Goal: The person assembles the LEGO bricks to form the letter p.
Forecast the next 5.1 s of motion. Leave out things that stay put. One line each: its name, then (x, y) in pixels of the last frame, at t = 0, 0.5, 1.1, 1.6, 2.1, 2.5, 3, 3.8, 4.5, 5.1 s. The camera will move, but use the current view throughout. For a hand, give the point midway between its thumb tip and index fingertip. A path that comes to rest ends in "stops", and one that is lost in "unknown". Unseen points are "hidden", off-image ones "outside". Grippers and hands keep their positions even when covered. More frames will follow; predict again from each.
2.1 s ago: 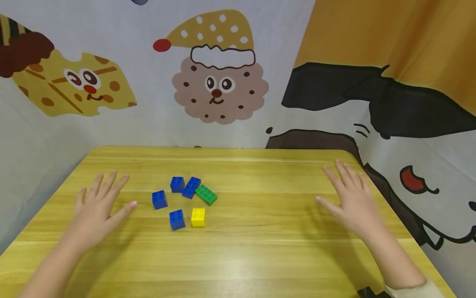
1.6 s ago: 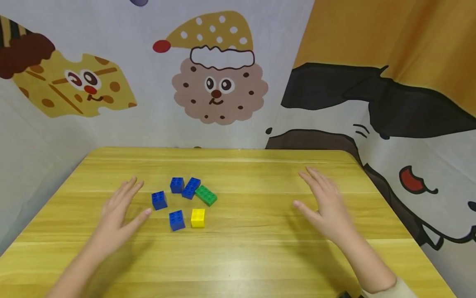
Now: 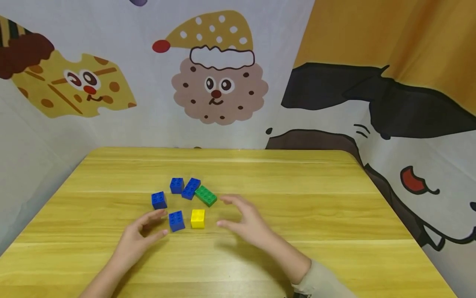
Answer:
yellow square brick: (198, 219) (198, 219) (198, 219) (198, 218) (200, 218) (206, 217) (218, 215) (241, 217) (252, 219) (254, 220)
blue square brick: (176, 221) (176, 221) (176, 221) (176, 221) (175, 220) (175, 220) (182, 221) (203, 227) (224, 223) (235, 215)
left hand: (167, 221) (171, 223) (174, 223) (173, 223) (172, 223) (172, 224) (180, 225) (201, 230) (223, 225) (234, 217)
right hand: (219, 211) (209, 215) (203, 217) (202, 218) (204, 217) (211, 216) (223, 215) (247, 218) (257, 219) (260, 220)

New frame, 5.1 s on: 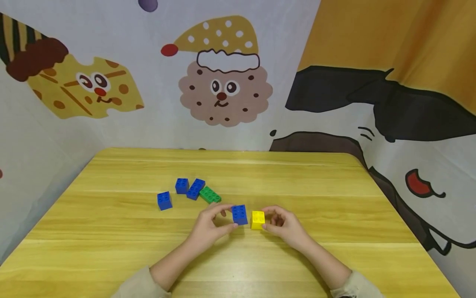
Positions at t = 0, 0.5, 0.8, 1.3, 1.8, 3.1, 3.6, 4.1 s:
blue square brick: (239, 214) (246, 211) (252, 210) (257, 208) (258, 211) stops
left hand: (238, 217) (245, 212) (250, 211) (255, 210) (257, 212) stops

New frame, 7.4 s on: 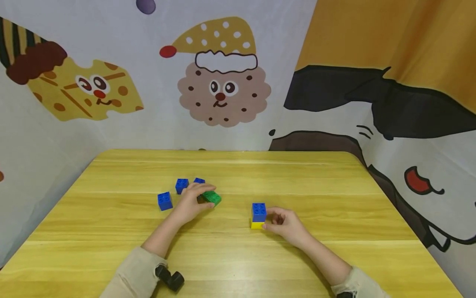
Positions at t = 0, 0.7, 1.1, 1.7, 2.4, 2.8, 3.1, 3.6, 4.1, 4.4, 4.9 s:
flat green rectangular brick: (211, 197) (212, 199) (212, 201) (214, 198) (221, 198) (231, 198) (237, 198) (249, 201) (257, 203) (260, 204) (262, 205)
left hand: (216, 197) (216, 199) (216, 200) (219, 199) (226, 199) (235, 198) (242, 199) (254, 202) (262, 204) (265, 206) (267, 208)

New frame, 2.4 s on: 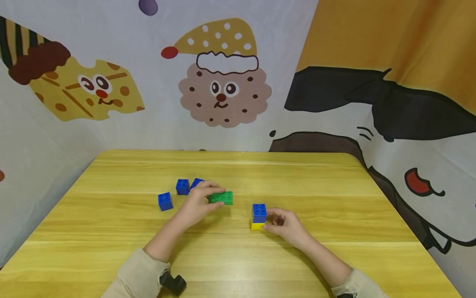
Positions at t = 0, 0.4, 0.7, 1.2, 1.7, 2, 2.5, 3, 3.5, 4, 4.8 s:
flat green rectangular brick: (221, 198) (231, 199) (238, 198) (250, 201) (257, 203) (260, 205) (262, 205) (264, 207) stops
left hand: (226, 199) (236, 199) (242, 199) (254, 203) (263, 205) (265, 206) stops

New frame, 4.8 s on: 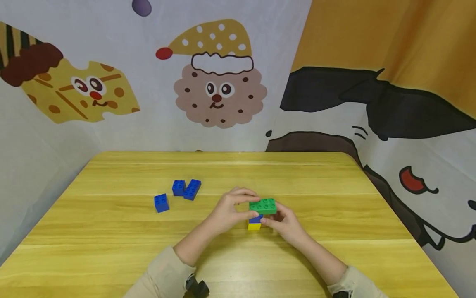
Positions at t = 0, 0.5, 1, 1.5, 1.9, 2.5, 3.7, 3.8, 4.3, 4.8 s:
left hand: (262, 209) (262, 210) (263, 210) (262, 209) (258, 207) (243, 208) (196, 204) (192, 203) (177, 199) (167, 198)
right hand: (261, 214) (261, 214) (261, 214) (261, 215) (263, 215) (268, 212) (274, 210) stops

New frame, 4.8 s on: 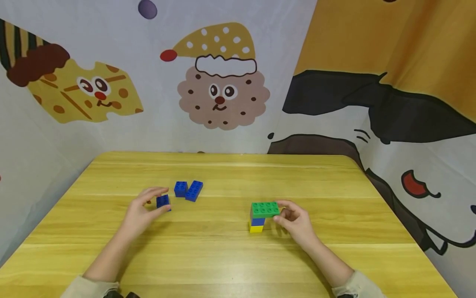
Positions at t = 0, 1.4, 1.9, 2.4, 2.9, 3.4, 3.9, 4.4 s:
blue square brick: (163, 203) (163, 204) (165, 201) (174, 201) (185, 202) (201, 203) (216, 201) (229, 201)
left hand: (170, 198) (162, 202) (164, 200) (173, 199) (185, 200) (201, 201) (217, 200) (229, 199)

